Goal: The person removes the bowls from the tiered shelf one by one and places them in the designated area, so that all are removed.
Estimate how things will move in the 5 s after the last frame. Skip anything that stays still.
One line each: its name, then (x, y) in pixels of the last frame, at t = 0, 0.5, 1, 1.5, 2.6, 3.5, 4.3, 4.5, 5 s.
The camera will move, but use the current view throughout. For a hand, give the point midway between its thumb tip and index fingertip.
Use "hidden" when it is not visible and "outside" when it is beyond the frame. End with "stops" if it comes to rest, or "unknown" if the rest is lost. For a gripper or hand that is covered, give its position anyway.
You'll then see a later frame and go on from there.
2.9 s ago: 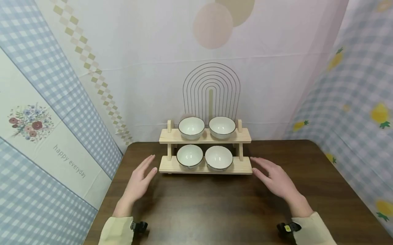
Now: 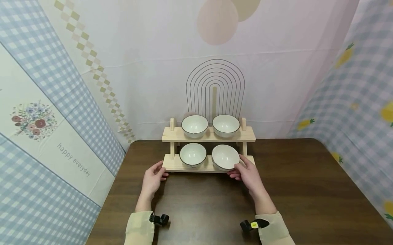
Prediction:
white bowl with dark rim: (225, 158) (227, 161) (225, 171) (215, 182) (190, 188) (181, 190) stops
right hand: (239, 159) (240, 160) (237, 167) (227, 175) (203, 182) (194, 187) stops

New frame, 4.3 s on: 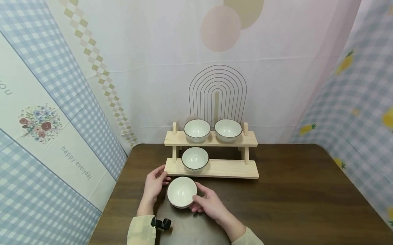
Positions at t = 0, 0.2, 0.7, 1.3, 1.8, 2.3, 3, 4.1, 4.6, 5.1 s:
right hand: (195, 189) (195, 188) (194, 188) (194, 188) (194, 188) (194, 188) (206, 178) (214, 169) (215, 165) (214, 162)

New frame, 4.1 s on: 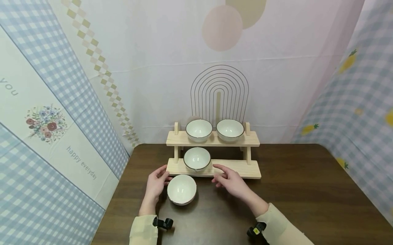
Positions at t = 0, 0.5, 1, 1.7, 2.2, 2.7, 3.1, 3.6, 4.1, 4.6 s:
right hand: (215, 169) (217, 166) (216, 162) (212, 158) (211, 158) stops

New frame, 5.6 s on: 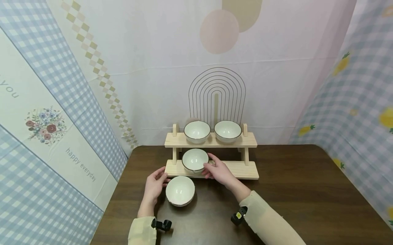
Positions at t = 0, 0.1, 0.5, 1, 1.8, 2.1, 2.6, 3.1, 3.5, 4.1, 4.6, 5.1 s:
white bowl with dark rim: (195, 161) (195, 161) (197, 161) (197, 162) (199, 164) (199, 165) (201, 167) (205, 169) (208, 172) (209, 174) (208, 181) (209, 186)
right hand: (207, 158) (207, 158) (208, 159) (209, 160) (212, 163) (212, 164) (213, 166) (217, 169) (219, 172) (222, 174) (221, 178) (221, 180)

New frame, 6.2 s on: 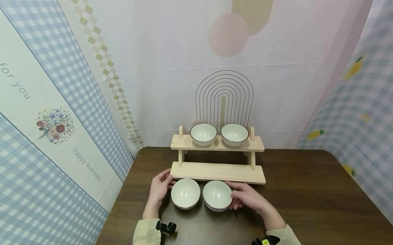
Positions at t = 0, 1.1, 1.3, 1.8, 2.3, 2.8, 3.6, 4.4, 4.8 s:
left hand: (173, 172) (172, 173) (172, 173) (172, 173) (172, 173) (172, 173) (172, 173) (166, 164) (168, 148)
right hand: (228, 188) (226, 192) (226, 193) (226, 192) (227, 192) (228, 192) (230, 190) (240, 173) (251, 151)

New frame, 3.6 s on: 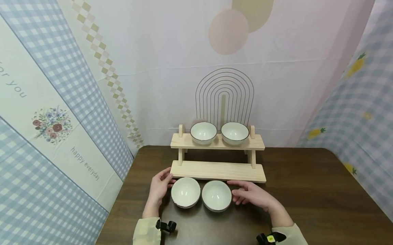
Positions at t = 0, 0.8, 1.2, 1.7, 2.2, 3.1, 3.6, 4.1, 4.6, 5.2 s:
left hand: (173, 172) (166, 163) (168, 146) (172, 140) (175, 139) stops
right hand: (231, 186) (241, 169) (252, 147) (252, 132) (250, 128) (248, 129) (248, 130) (248, 129) (250, 129) (252, 134)

